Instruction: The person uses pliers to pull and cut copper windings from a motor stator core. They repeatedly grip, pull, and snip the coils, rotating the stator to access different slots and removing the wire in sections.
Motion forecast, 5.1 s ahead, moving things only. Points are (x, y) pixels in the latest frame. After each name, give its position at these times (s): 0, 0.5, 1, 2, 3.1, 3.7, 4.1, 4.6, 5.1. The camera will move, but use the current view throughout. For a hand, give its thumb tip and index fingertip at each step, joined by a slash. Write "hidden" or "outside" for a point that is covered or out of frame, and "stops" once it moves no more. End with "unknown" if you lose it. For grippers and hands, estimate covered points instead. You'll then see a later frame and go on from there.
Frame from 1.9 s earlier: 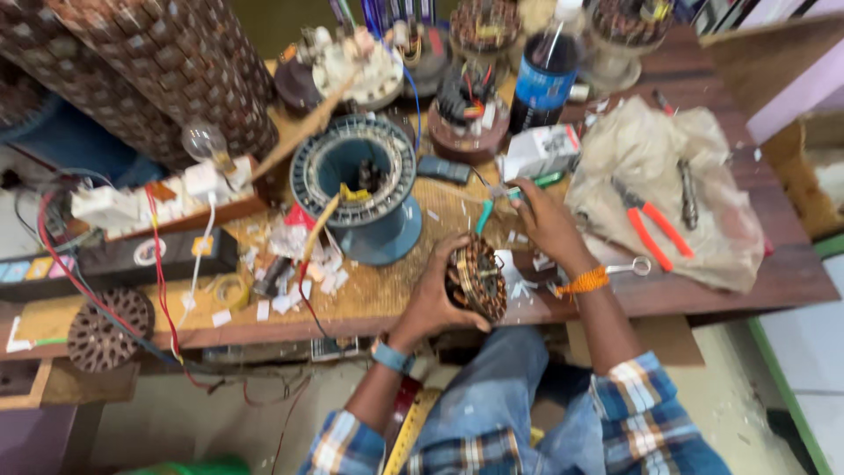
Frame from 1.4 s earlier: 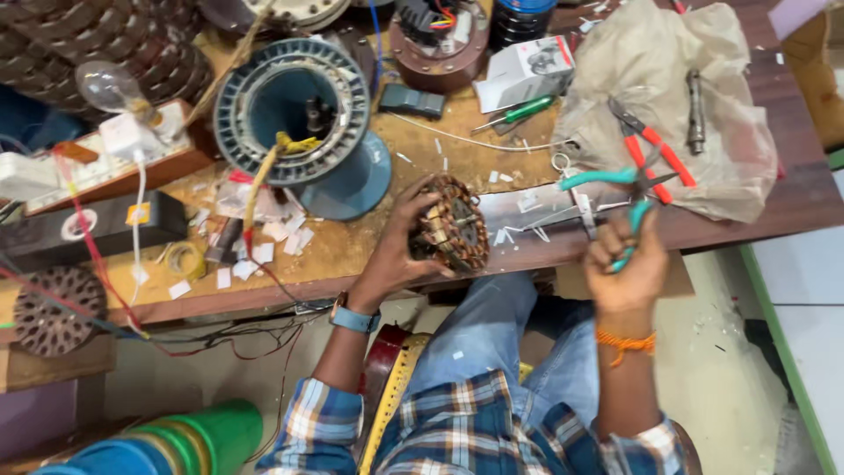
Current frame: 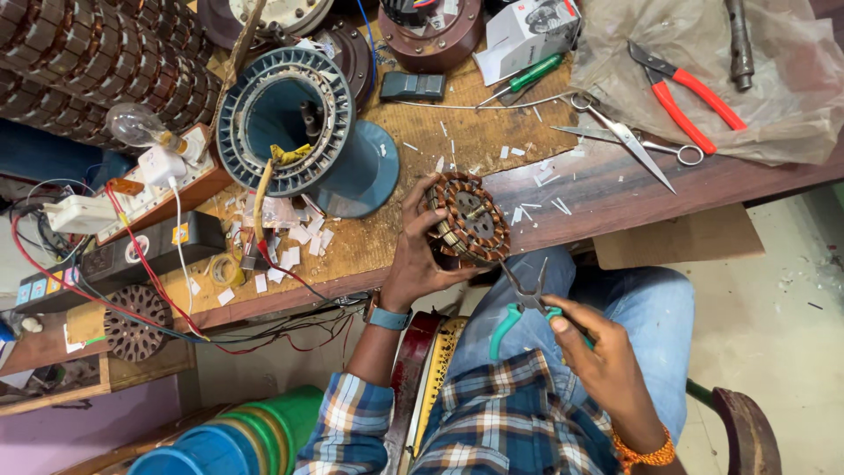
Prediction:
copper-wound motor stator: (467, 219) (468, 224) (468, 227) (467, 227) (463, 214) (465, 209) (462, 203) (453, 193) (460, 200)
teal-handled long-nose pliers: (529, 301) (528, 300) (508, 311) (509, 322) (528, 285) (636, 246) (608, 203) (646, 175) (533, 283)
small copper coil piece: hidden hidden hidden hidden hidden (601, 195) (575, 177) (603, 149) (597, 144)
left hand: (484, 274)/(443, 210) (483, 291)/(448, 218) (484, 289)/(453, 226) (480, 289)/(449, 222) (487, 273)/(450, 212) (487, 262)/(449, 206) (483, 262)/(440, 188) (457, 222)/(414, 147) (469, 239)/(420, 167)
right hand: (553, 322)/(543, 301) (559, 320)/(548, 288) (511, 355)/(498, 303) (505, 342)/(495, 351) (527, 293)/(535, 289) (625, 254)/(645, 251) (609, 214)/(626, 186) (662, 179)/(678, 190) (559, 302)/(556, 265)

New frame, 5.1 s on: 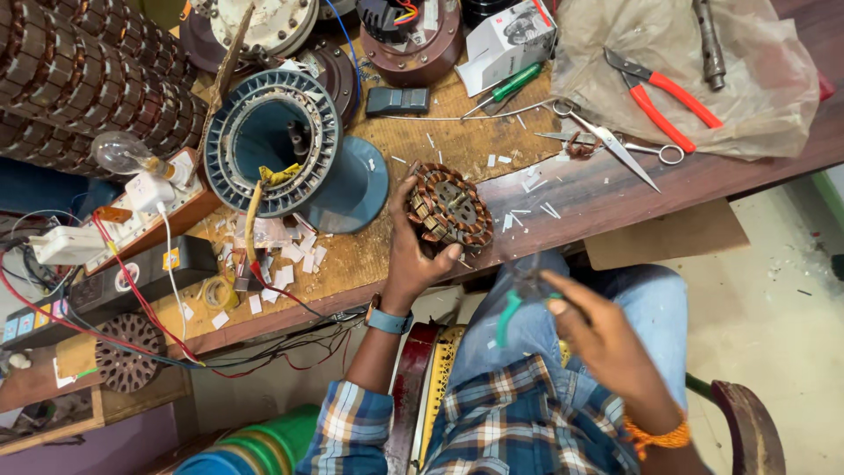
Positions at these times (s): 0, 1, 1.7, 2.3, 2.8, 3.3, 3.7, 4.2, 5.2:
copper-wound motor stator: (450, 210) (451, 217) (466, 225) (463, 221) (463, 223) (468, 228) (460, 207) (463, 204) (463, 227)
teal-handled long-nose pliers: (527, 288) (503, 293) (511, 317) (519, 297) (498, 311) (528, 299) (620, 208) (647, 158) (506, 299)
small copper coil piece: hidden hidden hidden hidden hidden (517, 253) (570, 170) (559, 160) (559, 160)
left hand: (461, 248)/(409, 179) (467, 262)/(415, 191) (480, 281)/(444, 206) (481, 272)/(437, 200) (471, 280)/(435, 208) (479, 289)/(441, 216) (464, 248)/(415, 161) (466, 260)/(411, 159) (484, 288)/(436, 193)
right hand: (554, 305)/(548, 268) (514, 309)/(512, 284) (529, 321)/(505, 338) (502, 307)/(501, 282) (509, 318)/(472, 343) (513, 295)/(515, 291) (611, 222)/(632, 220) (643, 170)/(663, 145) (522, 314)/(521, 288)

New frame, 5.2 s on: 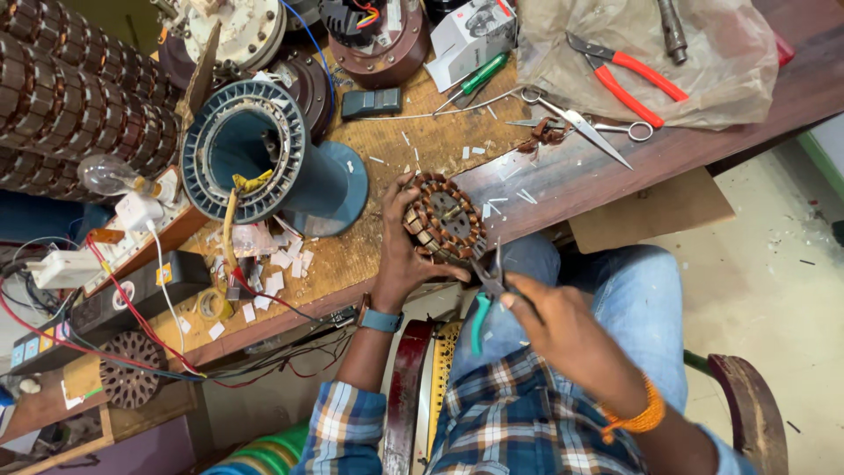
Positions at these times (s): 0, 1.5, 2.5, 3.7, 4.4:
teal-handled long-nose pliers: (492, 286) (537, 254) (607, 164) (499, 279) (506, 285)
small copper coil piece: hidden (518, 214) (549, 122) stops
left hand: (470, 278)/(413, 188) (482, 261)/(448, 216) (463, 258)/(421, 198) (449, 264)/(423, 223) (460, 270)/(436, 228)
right hand: (508, 299)/(506, 275) (527, 261)/(532, 246) (607, 172)/(627, 165) (512, 289)/(507, 267) (512, 310)/(492, 324)

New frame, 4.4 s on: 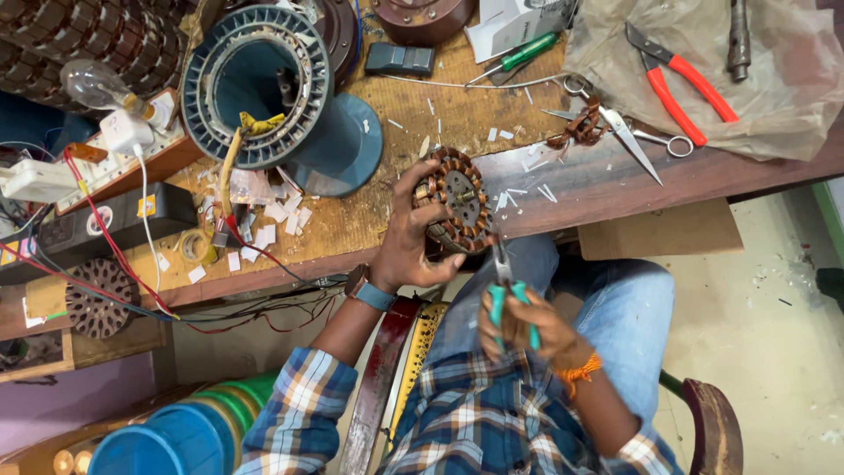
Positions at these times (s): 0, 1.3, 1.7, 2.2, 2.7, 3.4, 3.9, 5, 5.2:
copper-wound motor stator: (455, 201) (454, 177) (463, 195) (460, 201) (460, 218) (459, 222) (463, 225) (466, 213) (466, 215)
teal-handled long-nose pliers: (505, 278) (630, 165) (627, 177) (553, 283) (537, 295) (519, 310) (514, 314) (513, 282) (524, 283)
small copper coil piece: (494, 239) (585, 149) (585, 149) (585, 149) (585, 149) (585, 149) (585, 149) hidden hidden
left hand: (461, 256)/(446, 209) (467, 221)/(424, 142) (479, 270)/(437, 160) (476, 263)/(437, 172) (481, 273)/(441, 191) (467, 254)/(444, 207) (461, 244)/(448, 221) (488, 264)/(456, 208) (486, 264)/(454, 213)
right hand: (507, 305)/(484, 315) (629, 176)/(657, 152) (650, 190)/(645, 173) (588, 300)/(564, 287) (560, 305)/(550, 291) (505, 326)/(512, 279) (512, 332)/(490, 325) (503, 307)/(488, 270) (512, 313)/(486, 293)

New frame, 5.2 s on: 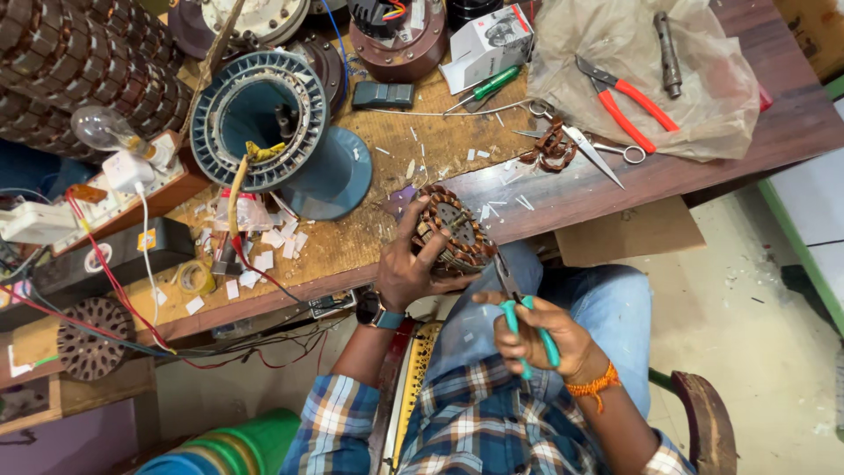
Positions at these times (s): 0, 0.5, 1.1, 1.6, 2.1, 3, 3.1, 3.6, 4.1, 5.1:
copper-wound motor stator: (452, 231) (452, 225) (441, 202) (453, 224) (449, 219) (452, 227) (453, 229) (455, 228) (454, 226) (448, 211)
teal-handled long-nose pliers: (512, 290) (583, 199) (545, 228) (515, 290) (510, 294) (502, 293) (504, 305) (502, 318) (502, 298) (568, 210)
left hand: (475, 277)/(442, 228) (473, 272)/(455, 220) (464, 250)/(421, 188) (470, 286)/(430, 204) (473, 267)/(429, 190) (473, 281)/(435, 206) (472, 282)/(435, 209) (477, 289)/(434, 199) (476, 281)/(435, 205) (476, 267)/(432, 189)
right hand: (503, 318)/(477, 304) (570, 205)/(586, 188) (560, 248)/(559, 220) (535, 300)/(528, 281) (528, 310)/(525, 289) (497, 322)/(493, 283) (492, 317)/(490, 306) (492, 343)/(481, 328) (503, 331)/(472, 313) (581, 224)/(584, 194)

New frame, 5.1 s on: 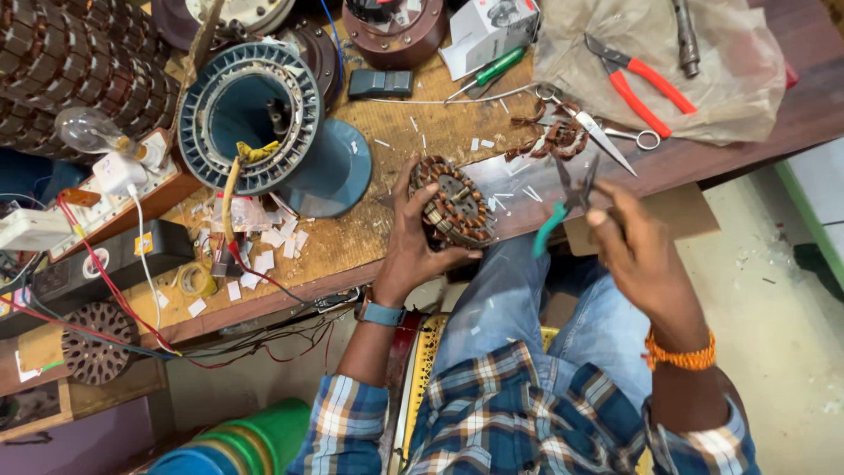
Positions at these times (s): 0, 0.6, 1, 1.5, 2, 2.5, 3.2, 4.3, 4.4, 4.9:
copper-wound motor stator: (451, 203) (449, 209) (447, 213) (454, 215) (445, 217) (445, 216) (441, 205) (447, 208) (446, 211) (446, 223)
teal-handled long-nose pliers: (576, 199) (517, 283) (502, 279) (503, 296) (507, 283) (508, 281) (618, 168) (523, 293) (514, 296) (510, 287)
small copper coil piece: hidden hidden hidden hidden hidden (488, 247) (584, 116) hidden hidden hidden
left hand: (481, 260)/(434, 182) (478, 256)/(428, 192) (478, 258)/(433, 202) (474, 291)/(438, 203) (479, 262)/(432, 207) (475, 270)/(430, 206) (467, 241)/(406, 171) (475, 260)/(427, 185) (473, 266)/(425, 192) (471, 264)/(432, 211)
right hand: (591, 214)/(593, 182) (542, 293)/(524, 278) (516, 292)/(515, 264) (504, 320)/(490, 333) (494, 293)/(497, 255) (507, 295)/(513, 285) (596, 188)/(618, 177) (547, 301)/(533, 288) (537, 303)/(522, 290) (532, 296)/(522, 279)

